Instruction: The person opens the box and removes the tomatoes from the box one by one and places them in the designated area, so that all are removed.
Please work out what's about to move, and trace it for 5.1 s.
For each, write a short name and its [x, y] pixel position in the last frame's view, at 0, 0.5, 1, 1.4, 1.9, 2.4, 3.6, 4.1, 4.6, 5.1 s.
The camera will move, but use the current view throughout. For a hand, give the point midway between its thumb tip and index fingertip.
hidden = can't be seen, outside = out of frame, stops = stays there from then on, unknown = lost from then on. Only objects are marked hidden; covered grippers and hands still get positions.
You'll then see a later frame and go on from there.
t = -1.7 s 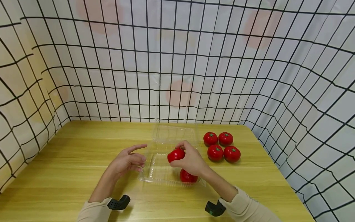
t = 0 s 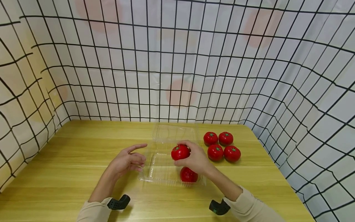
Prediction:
red tomato: [181, 154] [185, 153] [191, 150] [198, 149] [212, 154] [219, 161] [221, 168] stops
right hand: [178, 153] [184, 152] [189, 151] [197, 149] [210, 154] [216, 161] [219, 167] [221, 167] [221, 166] [219, 160]

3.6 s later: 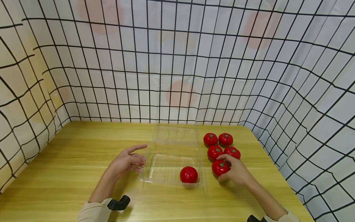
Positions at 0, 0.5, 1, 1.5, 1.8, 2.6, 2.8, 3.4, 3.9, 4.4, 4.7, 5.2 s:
right hand: [219, 168] [221, 168] [220, 167] [219, 161] [212, 156] [190, 163] [188, 167] [186, 171] [186, 172] [185, 173] [184, 173] [183, 168]

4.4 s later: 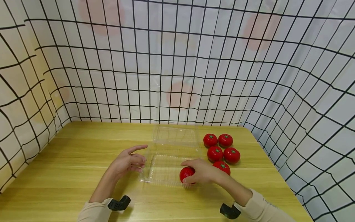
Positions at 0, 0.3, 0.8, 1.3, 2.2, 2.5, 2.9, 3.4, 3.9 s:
red tomato: [188, 176] [188, 176] [186, 173] [183, 168] [184, 166] [184, 165] [185, 164] [185, 162] [187, 158]
right hand: [185, 174] [184, 173] [183, 168] [181, 163] [182, 163] [182, 164] [184, 165] [185, 160] [187, 157]

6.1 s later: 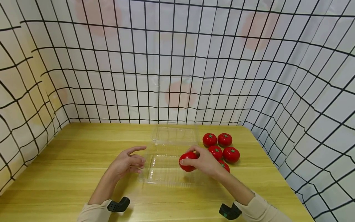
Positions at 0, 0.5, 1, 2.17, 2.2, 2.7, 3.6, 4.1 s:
right hand: [186, 157] [188, 153] [187, 156] [185, 165] [185, 165] [185, 166] [185, 165] [185, 162]

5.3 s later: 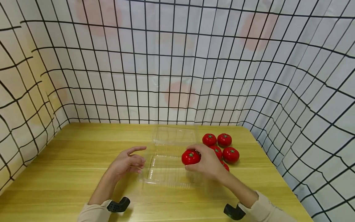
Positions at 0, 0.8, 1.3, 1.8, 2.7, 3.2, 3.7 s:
red tomato: [191, 158] [208, 153] [223, 155] [233, 158] [239, 165] [238, 169] [238, 169]
right hand: [188, 157] [206, 151] [220, 152] [228, 155] [236, 163] [236, 167] [235, 167]

